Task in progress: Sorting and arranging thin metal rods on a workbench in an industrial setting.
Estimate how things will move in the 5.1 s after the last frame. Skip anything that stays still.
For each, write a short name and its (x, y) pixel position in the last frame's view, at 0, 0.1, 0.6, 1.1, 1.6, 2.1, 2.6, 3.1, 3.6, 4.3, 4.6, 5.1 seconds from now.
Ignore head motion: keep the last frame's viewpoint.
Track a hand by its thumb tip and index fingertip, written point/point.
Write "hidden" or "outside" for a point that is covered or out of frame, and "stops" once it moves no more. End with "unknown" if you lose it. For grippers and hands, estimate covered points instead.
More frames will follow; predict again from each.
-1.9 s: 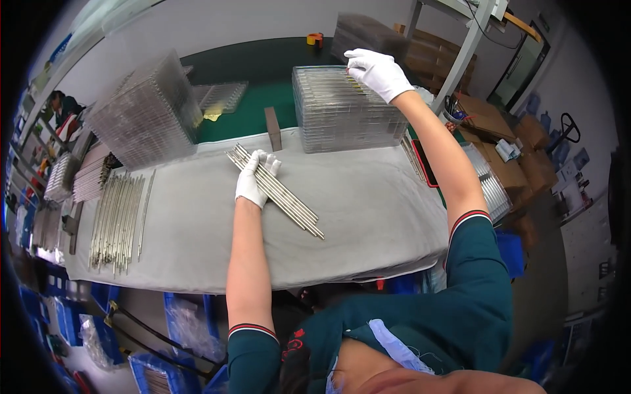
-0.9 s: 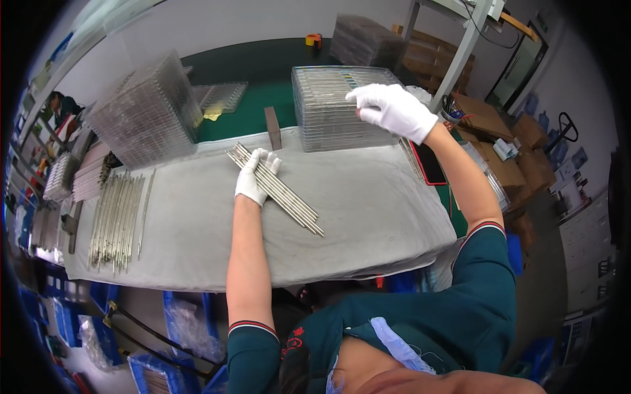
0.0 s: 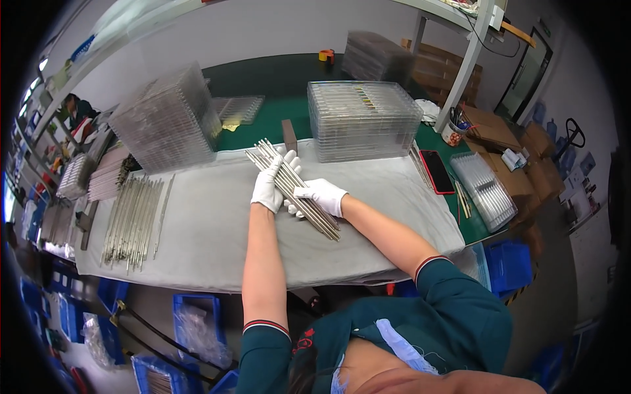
bundle of thin metal rods: (293, 191) (290, 196) (290, 196) (291, 199) (288, 203) (287, 203) (288, 204) (288, 204) (289, 199) (291, 193) stops
handful of thin metal rods: hidden (300, 179) (346, 158) (341, 157) (363, 98) (359, 97) (355, 95) (351, 90) (347, 87) hidden hidden hidden
handful of thin metal rods: hidden hidden hidden hidden hidden hidden hidden hidden hidden hidden (301, 189) (336, 160)
left hand: (278, 157)/(281, 149) (278, 158)/(284, 149) (273, 159)/(276, 151) (273, 162)/(275, 155) (269, 167)/(271, 160) stops
right hand: (293, 191)/(289, 194) (296, 189)/(291, 192) (329, 182)/(323, 182) (387, 141)/(374, 135) (397, 99)/(392, 93) (391, 98)/(388, 94) (384, 95)/(381, 91) (381, 92)/(378, 87) (375, 87)/(372, 81) (294, 193)/(290, 200) (296, 191)/(293, 199) (330, 179)/(325, 176)

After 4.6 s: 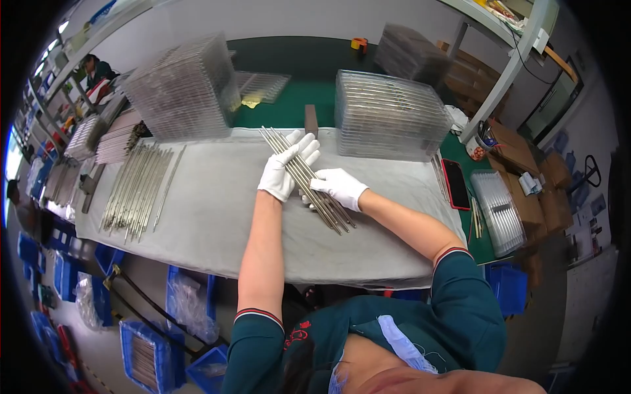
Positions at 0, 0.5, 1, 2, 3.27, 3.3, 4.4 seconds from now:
bundle of thin metal rods: (301, 183) (299, 181) (295, 185) (297, 185) (289, 179) stops
handful of thin metal rods: (314, 180) (355, 156) (368, 65) (376, 72) hidden hidden hidden
clear grooved plastic tray: (498, 211) (498, 211) (498, 211) (498, 211) (496, 209) (497, 209) (515, 185)
left hand: (296, 145)/(297, 132) (288, 142)/(295, 133) (285, 147)/(288, 138) (288, 148)/(291, 138) (271, 142)/(276, 140) stops
right hand: (309, 182)/(304, 189) (347, 176)/(341, 171) (403, 83)/(401, 75) (397, 77)/(396, 73) (501, 252)/(503, 247) (501, 252)/(502, 247) (540, 207)/(539, 206)

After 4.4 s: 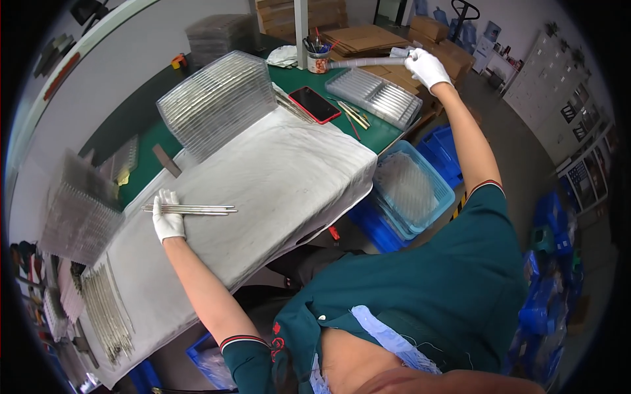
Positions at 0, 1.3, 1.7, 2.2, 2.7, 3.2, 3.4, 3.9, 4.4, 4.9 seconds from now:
bundle of thin metal rods: (191, 210) (196, 209) (197, 209) (185, 201) (189, 165) (195, 110) (207, 81) (204, 89) (197, 84) (198, 87)
clear grooved plastic tray: (369, 62) (195, 84) (200, 85) (206, 85) stops
left hand: (156, 198)/(158, 193) (161, 195)/(164, 192) (163, 197)/(164, 192) (152, 186)/(153, 177) (134, 193)/(153, 170) (140, 194)/(156, 179) (142, 196)/(156, 182) stops
right hand: (407, 60)/(408, 61) (206, 92)/(206, 87) (215, 90)/(215, 86) (193, 190)/(191, 184) (196, 187)/(193, 191) (230, 85)/(221, 82) (242, 63)/(234, 59) (231, 68)/(229, 66) (223, 65)/(220, 62) (219, 67)/(213, 60)

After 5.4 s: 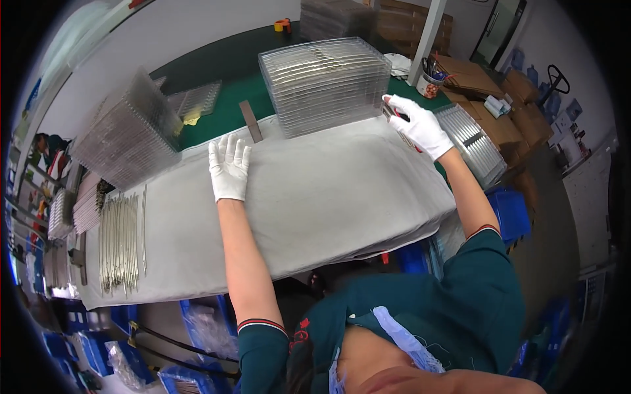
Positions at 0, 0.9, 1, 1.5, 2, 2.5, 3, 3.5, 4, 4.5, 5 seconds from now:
left hand: (209, 145)/(226, 137) (279, 276)/(297, 252) (273, 291)/(289, 274) (248, 280)/(255, 281) (221, 329)/(223, 321) (161, 275)/(155, 273) (121, 200)/(118, 199) (123, 200)/(121, 200) (123, 203)/(128, 200) (134, 203)/(139, 198) (146, 203)/(151, 194)
right hand: (391, 120)/(388, 99) (393, 175)/(393, 152) (392, 179)/(391, 158) (402, 178)/(398, 159) (399, 174)/(391, 161) (233, 247)/(223, 245) (231, 262)/(226, 261) (228, 261)/(224, 261) (230, 261)/(225, 262) (225, 260)/(222, 260) (225, 259)/(223, 259)

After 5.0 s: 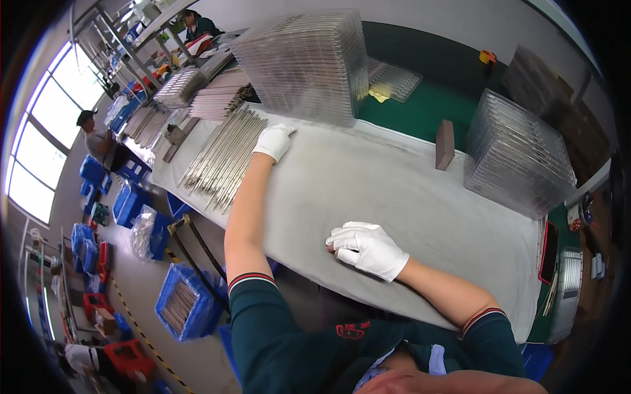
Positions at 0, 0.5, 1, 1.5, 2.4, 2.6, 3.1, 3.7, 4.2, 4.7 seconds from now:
large batch of thin metal rods: hidden (246, 161) (268, 168) (341, 211) (369, 224) (369, 223) (396, 249) (438, 273) stops
left hand: (287, 134)/(295, 128) (240, 135)/(234, 139) (298, 162)/(264, 150) (364, 217)/(349, 193) (350, 223)/(338, 195) (331, 178)/(313, 163) (379, 222)/(360, 199) (422, 255)/(409, 237) (419, 263)/(416, 226) (431, 267)/(429, 238)
right hand: (340, 252)/(336, 248) (340, 251)/(337, 248) (338, 246)/(335, 244) (352, 219)/(357, 189) (378, 242)/(376, 213) (354, 230)/(352, 198) (412, 272)/(405, 244) (438, 302)/(437, 269) stops

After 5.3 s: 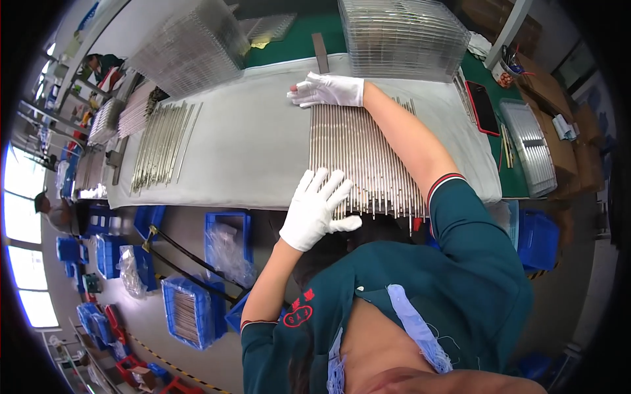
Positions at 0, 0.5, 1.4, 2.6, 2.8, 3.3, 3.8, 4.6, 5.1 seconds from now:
large batch of thin metal rods: (367, 158) (366, 160) (362, 159) (365, 160) (375, 159) (388, 161) stops
small batch of thin metal rods: hidden hidden hidden hidden hidden (172, 147) (169, 142) (216, 141) (298, 161)
left hand: (357, 225)/(348, 184) (388, 219)/(384, 178) (432, 225)/(433, 193) (339, 162)/(324, 134) (369, 169)/(355, 140) (259, 124)/(248, 116) (184, 124)/(166, 140) (240, 133)/(210, 131) (312, 153)/(286, 147)
right hand: (305, 72)/(291, 90) (336, 68)/(323, 87) (391, 69)/(378, 83) (348, 166)/(331, 138) (385, 164)/(365, 137) (384, 186)/(372, 152) (304, 168)/(288, 143) (300, 162)/(286, 137) (315, 146)/(302, 123)

